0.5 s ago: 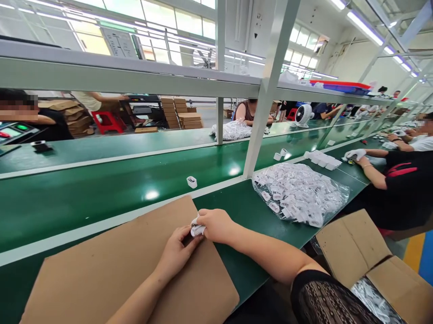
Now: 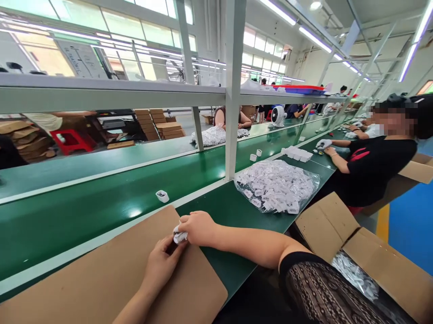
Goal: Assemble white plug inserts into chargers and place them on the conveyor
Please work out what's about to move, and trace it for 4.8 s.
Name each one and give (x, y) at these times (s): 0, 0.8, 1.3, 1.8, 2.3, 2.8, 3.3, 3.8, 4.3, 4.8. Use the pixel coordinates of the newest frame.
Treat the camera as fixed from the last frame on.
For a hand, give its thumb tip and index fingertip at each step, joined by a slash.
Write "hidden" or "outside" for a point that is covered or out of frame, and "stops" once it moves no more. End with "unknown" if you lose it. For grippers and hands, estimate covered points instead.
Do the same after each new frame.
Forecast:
white charger: (179, 236) (205, 224) (194, 174) (130, 195) stops
white charger: (162, 195) (162, 195) (162, 195) (162, 195) (76, 213) (146, 238) (148, 246) (153, 242) (157, 241) (156, 242)
white plug insert: hidden hidden hidden hidden hidden hidden (206, 192) (178, 214) (180, 219) (177, 225)
left hand: (186, 240)/(184, 237) (190, 230)/(183, 226) (181, 184)/(175, 183) (113, 202)/(93, 199) (114, 210)/(103, 203) (166, 231)/(162, 215) (174, 239)/(167, 230) (172, 238)/(170, 232) (175, 246)/(167, 224) (175, 247)/(168, 227)
right hand: (187, 235)/(182, 234) (246, 189)/(248, 184) (256, 185)/(258, 181) (251, 181)/(259, 176) (260, 180)/(269, 177) (237, 190)/(240, 182) (211, 195)/(208, 188) (176, 218)/(174, 209) (177, 221)/(177, 214) (174, 226)/(176, 220)

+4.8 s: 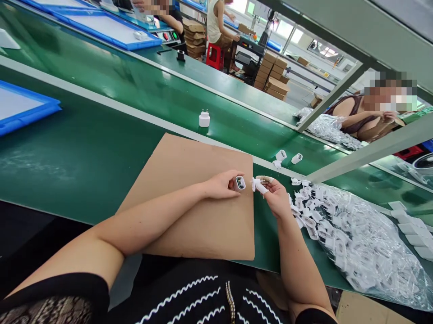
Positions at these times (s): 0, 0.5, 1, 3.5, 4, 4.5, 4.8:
white charger: (239, 183) (236, 183) (235, 182) hidden hidden (135, 97) (135, 97)
white charger: (281, 156) (281, 156) (281, 156) hidden (260, 184) (249, 189) (240, 192)
white charger: (297, 158) (297, 158) (297, 158) (256, 142) (243, 174) (243, 171) (243, 171)
white plug insert: (256, 184) (244, 182) (242, 182) hidden hidden hidden hidden
white plug insert: hidden hidden hidden (255, 184) (263, 181) (271, 184) (260, 186)
left hand: (242, 196)/(245, 177) (245, 192)/(239, 189) (244, 192)/(238, 189) (262, 148)/(253, 142) (253, 179)/(243, 171) (235, 187)/(233, 172) (238, 196)/(238, 183)
right hand: (256, 184)/(256, 178) (250, 188)/(242, 177) (250, 189)/(241, 183) (253, 186)/(255, 175) (261, 184)/(264, 176) (267, 184)/(267, 180) (263, 186)/(259, 182)

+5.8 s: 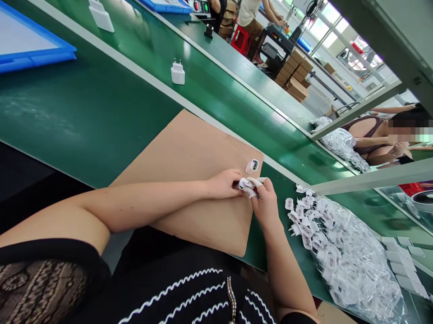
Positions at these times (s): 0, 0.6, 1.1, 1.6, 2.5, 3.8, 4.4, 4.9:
white charger: (243, 184) (239, 186) (270, 200) (253, 132) (199, 81) stops
white charger: (252, 167) (252, 167) (252, 167) (252, 167) (247, 174) (248, 186) stops
white plug insert: hidden hidden hidden (289, 194) (278, 186) (270, 187) (255, 185) (254, 186)
left hand: (246, 194)/(243, 192) (245, 193)/(243, 192) (248, 194)/(245, 190) (245, 135)/(241, 131) (256, 190)/(252, 177) (254, 194)/(258, 186) (254, 192)/(253, 189) (253, 193)/(252, 189)
right hand: (251, 189)/(247, 179) (254, 189)/(248, 185) (267, 184)/(271, 173) (290, 197)/(290, 190) (279, 186)/(277, 180) (270, 188)/(270, 182) (262, 190)/(254, 180) (262, 191)/(255, 180)

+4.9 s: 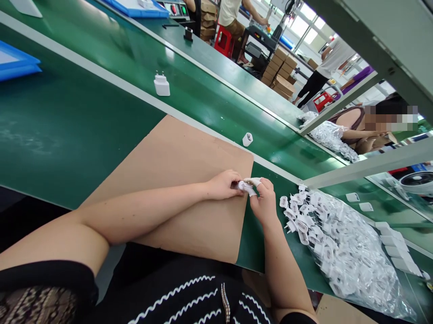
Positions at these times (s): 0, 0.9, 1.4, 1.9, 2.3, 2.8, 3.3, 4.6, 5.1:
white charger: (242, 186) (239, 142) (221, 123) stops
white charger: (248, 139) (248, 139) (230, 129) (234, 133) (253, 196) (243, 189) (240, 187) (254, 154) (235, 125)
white plug insert: hidden hidden hidden (269, 184) (265, 185) (249, 186) (241, 184) hidden hidden
white plug insert: hidden hidden hidden hidden hidden hidden hidden (284, 191) (266, 187)
left hand: (244, 194)/(243, 190) (255, 154)/(253, 149) (226, 134)/(224, 115) (232, 135)/(222, 124) (248, 199)/(237, 183) (243, 196)/(239, 187) (243, 196)/(235, 189) (244, 155)/(242, 150) (230, 126)/(220, 114)
right hand: (254, 191)/(245, 181) (286, 204)/(291, 197) (281, 201)/(280, 195) (269, 186)/(271, 181) (268, 189)/(266, 177) (253, 189)/(252, 178) (252, 192)/(243, 180) (287, 194)/(286, 189) (264, 190)/(264, 181)

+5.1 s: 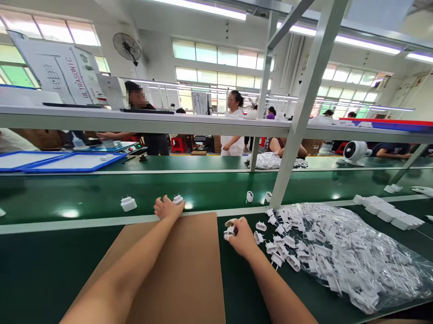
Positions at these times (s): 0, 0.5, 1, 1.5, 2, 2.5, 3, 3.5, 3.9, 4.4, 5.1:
white charger: (178, 200) (63, 216) stops
white charger: (250, 196) (250, 196) (226, 197) (180, 249) (169, 252) (170, 251) (166, 253) (179, 252) (190, 241) (179, 202) (156, 203)
white charger: (268, 197) (268, 197) (268, 197) (268, 197) (268, 197) (268, 197) (268, 197) (268, 197) (268, 197) (268, 197) (197, 208)
white plug insert: (229, 232) (221, 250) (222, 247) (219, 229) (203, 241) (205, 239) (201, 244) (203, 242) hidden hidden hidden
white plug insert: hidden hidden hidden hidden hidden hidden hidden hidden hidden (254, 233) (231, 231)
left hand: (183, 200)/(172, 196) (235, 200)/(232, 190) (233, 200)/(235, 192) (203, 252)/(210, 233) (206, 253)/(204, 247) (205, 253)/(205, 247) (205, 252)/(203, 251) (205, 253)/(200, 254) (205, 245)/(205, 234) (184, 203)/(177, 198) (205, 211)/(200, 203)
right hand: (229, 237)/(225, 228) (222, 251)/(215, 241) (229, 247)/(219, 245) (216, 230)/(217, 225) (204, 239)/(203, 232) (206, 239)/(204, 231) (211, 244)/(200, 245) (211, 246)/(205, 247) (224, 235)/(227, 219) (258, 237)/(254, 231) (226, 232)/(226, 227)

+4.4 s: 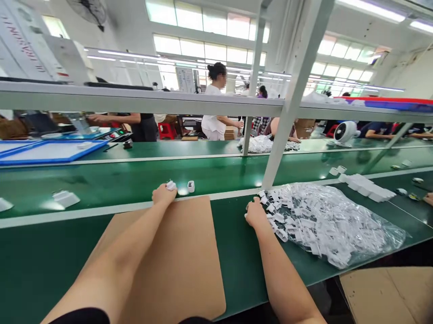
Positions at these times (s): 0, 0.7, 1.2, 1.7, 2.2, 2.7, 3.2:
white charger: (171, 187) (147, 189) (147, 189) (147, 189) (147, 189) hidden hidden
white charger: (191, 186) (190, 192) (202, 229) (205, 229) (204, 234) (184, 187) (177, 182)
white plug insert: (248, 212) (226, 212) (212, 217) (205, 227) (202, 229) hidden hidden
left hand: (178, 188)/(170, 184) (199, 195)/(194, 188) (211, 236)/(207, 227) (208, 234)/(202, 235) (208, 233)/(208, 230) (193, 189)/(186, 190) (83, 156)/(53, 129)
right hand: (251, 216)/(247, 210) (220, 213)/(221, 208) (209, 218)/(210, 213) (213, 228)/(201, 224) (210, 231)/(203, 215) (198, 229)/(206, 212) (215, 221)/(210, 223)

